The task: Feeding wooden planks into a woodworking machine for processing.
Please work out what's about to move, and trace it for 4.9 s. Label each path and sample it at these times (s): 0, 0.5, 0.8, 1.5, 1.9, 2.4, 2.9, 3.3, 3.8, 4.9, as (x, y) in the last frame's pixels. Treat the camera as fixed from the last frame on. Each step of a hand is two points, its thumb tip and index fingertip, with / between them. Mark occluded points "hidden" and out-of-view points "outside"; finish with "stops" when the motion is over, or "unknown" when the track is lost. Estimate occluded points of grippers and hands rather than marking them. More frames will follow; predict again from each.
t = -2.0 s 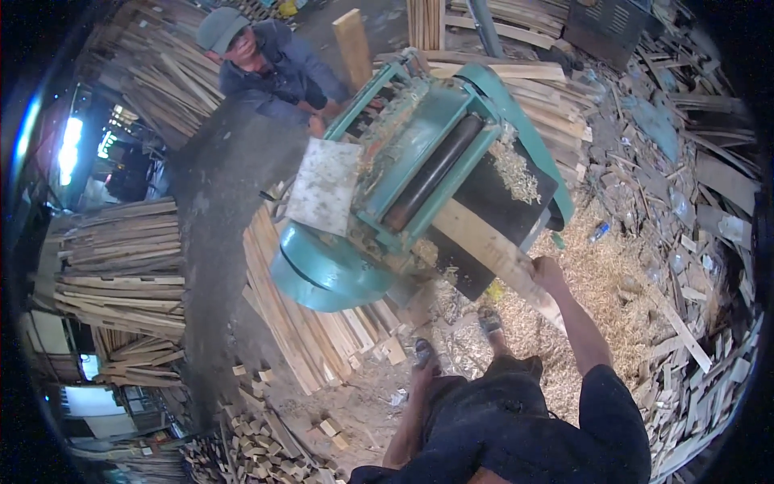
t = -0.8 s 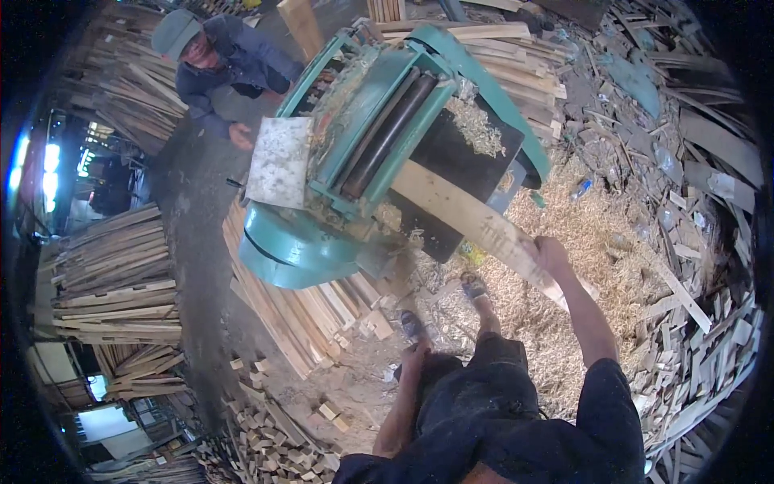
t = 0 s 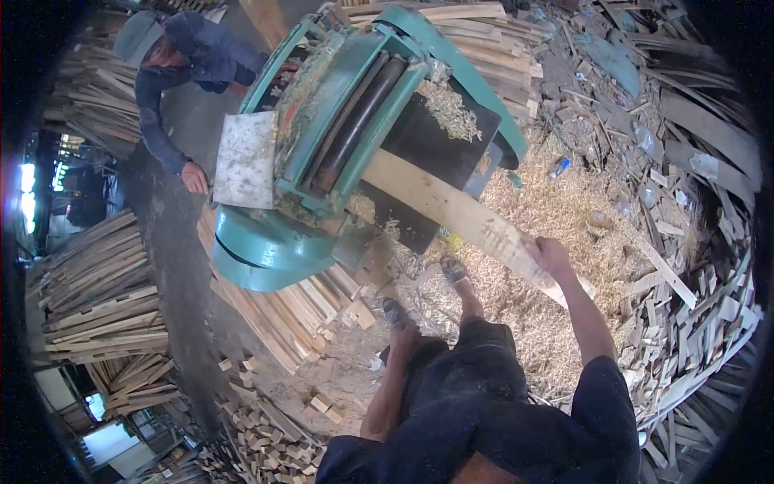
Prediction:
long pale wooden plank: (445, 207) (452, 209) (442, 200) (442, 199) (451, 202) (449, 200) (449, 194) (449, 194) (461, 199) (386, 243)
left hand: (413, 323)/(416, 327) (415, 319)/(417, 326) (408, 317)/(412, 319) (401, 326)/(404, 328) (401, 328)/(407, 333) (399, 327)/(403, 328) (393, 325)/(398, 328) (393, 322)/(397, 326) (394, 317)/(398, 321) (451, 321)/(455, 306)
right hand: (528, 246)/(538, 249) (531, 245)/(539, 244) (476, 208)/(488, 209) (483, 217)/(500, 220) (496, 224)/(509, 227) (469, 209)/(488, 211) (488, 211)/(497, 212) (501, 215)/(511, 217) (515, 226)/(529, 227) (493, 284)/(501, 287)

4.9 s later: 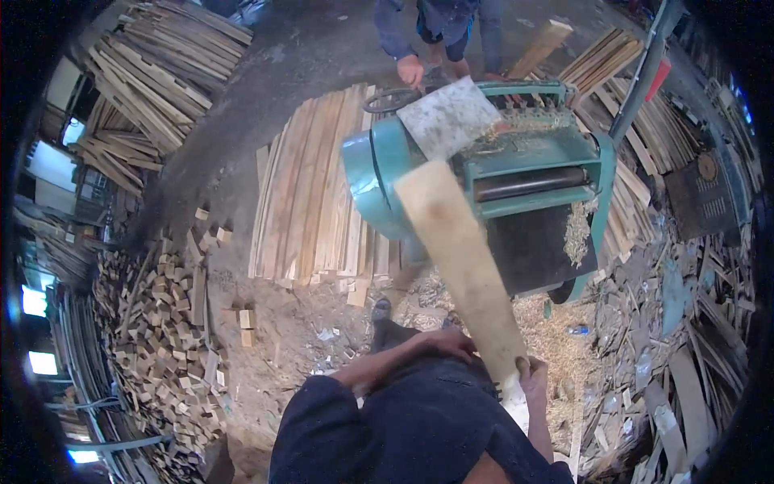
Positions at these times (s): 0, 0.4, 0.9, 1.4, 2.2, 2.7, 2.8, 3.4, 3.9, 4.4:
long pale wooden plank: (468, 270) (415, 266) (401, 291) (378, 244) (359, 163) (462, 55) stops
left hand: (469, 361)/(473, 354) (436, 319)/(449, 315) (361, 274)/(373, 270) (320, 209)/(331, 207) (303, 133)/(314, 132) (287, 291)/(287, 288) (305, 320)/(305, 319) (343, 293)/(350, 295) (357, 304)/(359, 304) (360, 308)/(363, 306)
right hand: (519, 361)/(518, 367) (455, 310)/(467, 311) (496, 363)/(505, 359) (425, 349)/(436, 356) (328, 247)/(343, 253) (281, 232)/(293, 216) (270, 237)/(284, 213) (278, 435)/(225, 316) (404, 480)/(352, 397) (424, 335)/(418, 292)

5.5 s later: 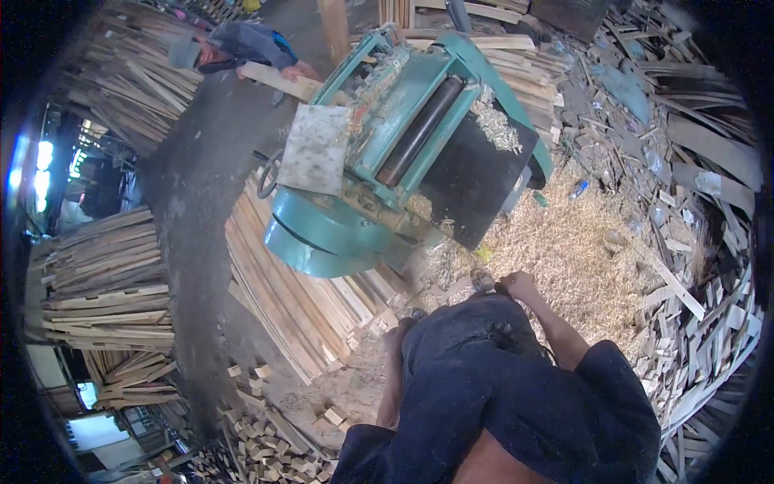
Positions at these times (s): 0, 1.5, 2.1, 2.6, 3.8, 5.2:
right hand: (502, 279)/(507, 286) (505, 288)/(512, 296) (504, 289)/(510, 296) (501, 293)/(509, 299) stops

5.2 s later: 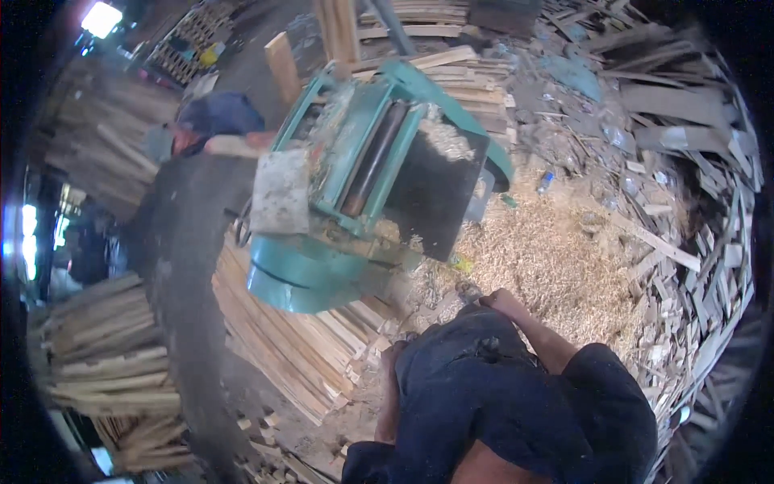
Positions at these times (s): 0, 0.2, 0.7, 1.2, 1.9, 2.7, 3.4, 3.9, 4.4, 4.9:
left hand: (401, 341)/(398, 347) (397, 335)/(395, 341) (392, 321)/(390, 328) (392, 313)/(389, 320) (394, 325)/(393, 333) (403, 336)/(402, 344) (401, 337)/(402, 345) (402, 338)/(404, 346) (403, 343)/(406, 351) (406, 343)/(407, 352)

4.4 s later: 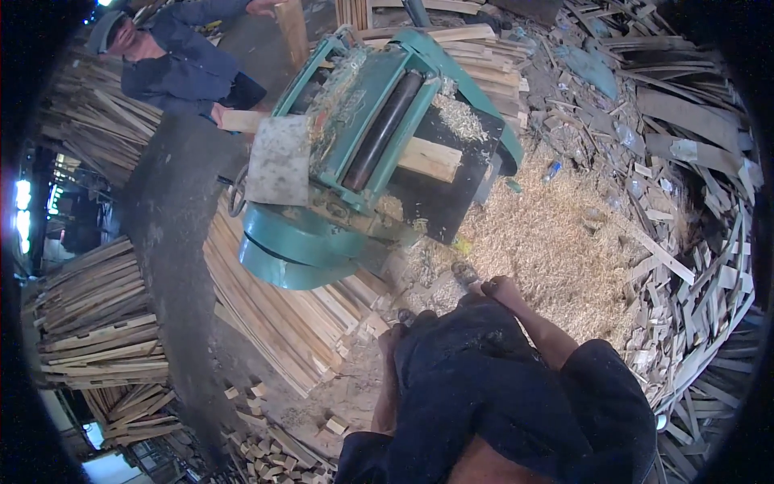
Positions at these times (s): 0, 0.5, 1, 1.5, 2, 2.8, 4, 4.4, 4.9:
long pale wooden plank: (424, 157) (424, 157) (424, 157) (417, 154) (414, 157) (443, 163) (455, 166) stops
left hand: (398, 323)/(399, 331) (401, 324)/(401, 333) (403, 329)/(404, 336) (412, 347)/(414, 354) (422, 365)/(425, 368) (430, 363)/(435, 368) (430, 352)/(428, 356) (424, 348)/(424, 350) (412, 340)/(417, 342)
right hand: (488, 287)/(491, 290) (485, 286)/(488, 285) (476, 257)/(485, 236) (444, 195)/(448, 157) (436, 190)/(436, 151) (457, 198)/(457, 162) (488, 217)/(489, 180) (498, 221)/(500, 185) (512, 230)/(515, 191)

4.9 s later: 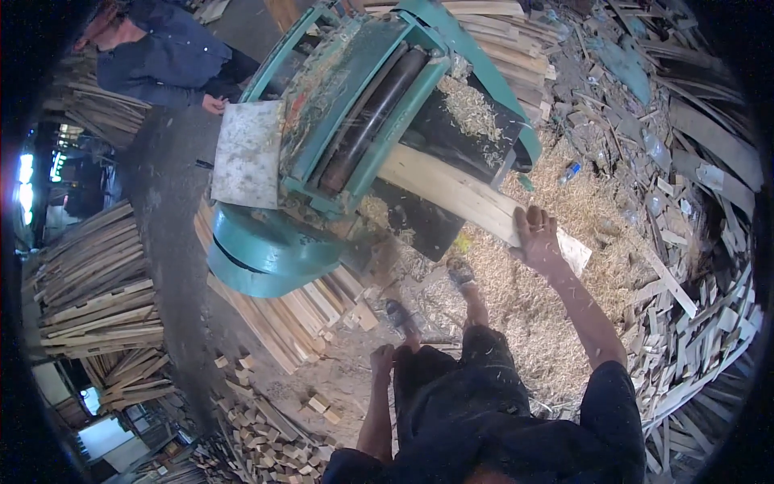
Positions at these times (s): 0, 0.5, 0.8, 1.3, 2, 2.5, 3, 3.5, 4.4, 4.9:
long pale wooden plank: (450, 190) (453, 191) (458, 194) (461, 199) (461, 200) (463, 203) (466, 208) (476, 220) (475, 228) (484, 233)
right hand: (514, 252)/(524, 209) (526, 260)/(537, 219) (533, 267)/(544, 225) (511, 217)/(530, 191) (485, 193)/(492, 191) (486, 196)/(484, 193) (478, 193)/(477, 181) (477, 212)/(487, 209) (500, 235)/(516, 244) (513, 244)/(529, 249)

